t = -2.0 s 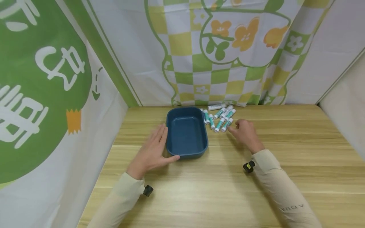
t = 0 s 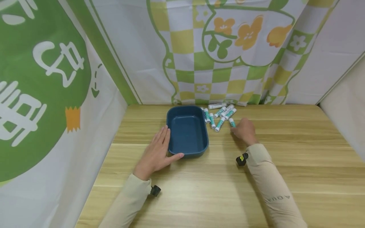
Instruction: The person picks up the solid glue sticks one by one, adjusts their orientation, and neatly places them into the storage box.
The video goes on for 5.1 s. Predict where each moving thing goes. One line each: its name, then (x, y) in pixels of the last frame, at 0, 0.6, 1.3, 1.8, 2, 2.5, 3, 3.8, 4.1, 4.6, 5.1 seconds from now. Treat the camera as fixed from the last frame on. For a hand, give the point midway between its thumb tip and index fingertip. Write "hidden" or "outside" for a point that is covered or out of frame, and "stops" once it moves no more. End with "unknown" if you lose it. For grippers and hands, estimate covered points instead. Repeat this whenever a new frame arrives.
white and teal glue stick: (233, 124) (230, 120) (203, 123) (187, 129) (186, 130) (185, 134) (184, 131) (183, 119) stops
right hand: (228, 131) (226, 125) (202, 127) (187, 132) (185, 131) (185, 134) (184, 129) (206, 118) (213, 123) (213, 131) (217, 131)

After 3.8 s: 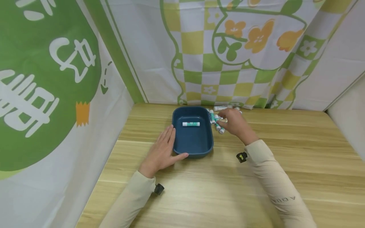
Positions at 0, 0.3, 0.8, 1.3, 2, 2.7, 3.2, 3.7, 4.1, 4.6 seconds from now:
white and teal glue stick: (224, 128) (224, 128) (227, 125) (227, 125) (231, 125) (229, 117) (213, 112) (196, 119) (193, 122) (191, 121)
right hand: (212, 119) (219, 125) (218, 133) (222, 133) (231, 129) (226, 119) (213, 114) (197, 119) (193, 122) (194, 120)

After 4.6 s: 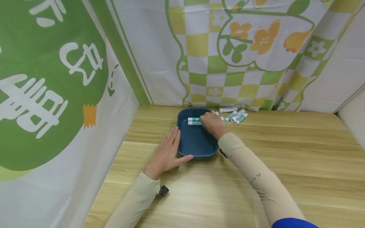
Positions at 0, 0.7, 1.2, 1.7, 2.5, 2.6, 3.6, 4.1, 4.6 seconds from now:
white and teal glue stick: (223, 124) (223, 124) (223, 124) (224, 124) (225, 124) (225, 124) (221, 109) (208, 114) (200, 123)
right hand: (198, 122) (201, 114) (221, 117) (222, 128) (224, 132) (225, 131) (221, 109) (207, 113) (197, 121)

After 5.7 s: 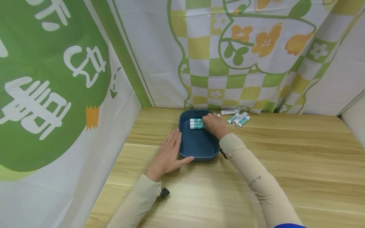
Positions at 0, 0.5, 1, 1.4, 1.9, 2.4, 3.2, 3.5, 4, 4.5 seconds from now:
white and navy glue stick: hidden hidden hidden hidden hidden (218, 123) (220, 123) (221, 120) (222, 113) (215, 107)
right hand: (200, 126) (206, 116) (215, 121) (212, 125) (212, 126) (215, 126) (218, 129) (218, 122) (222, 113) (216, 110)

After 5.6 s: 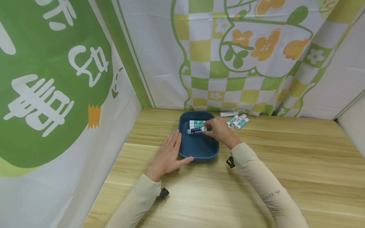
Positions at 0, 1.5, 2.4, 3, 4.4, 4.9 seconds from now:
white and teal glue stick: hidden hidden (223, 123) (223, 123) (197, 128) (197, 135)
right hand: (198, 129) (211, 118) (221, 128) (223, 130) (199, 128) (200, 135)

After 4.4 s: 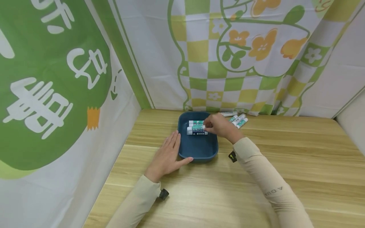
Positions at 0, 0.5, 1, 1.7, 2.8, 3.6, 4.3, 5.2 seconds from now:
white and teal glue stick: (196, 128) (196, 136) stops
white and teal glue stick: (242, 123) (242, 123) (242, 123) (242, 123) (240, 124) (244, 121) (249, 121) (233, 109)
right hand: (198, 128) (199, 136) (200, 136) (204, 121) (234, 124) (239, 127) (243, 123) (231, 110)

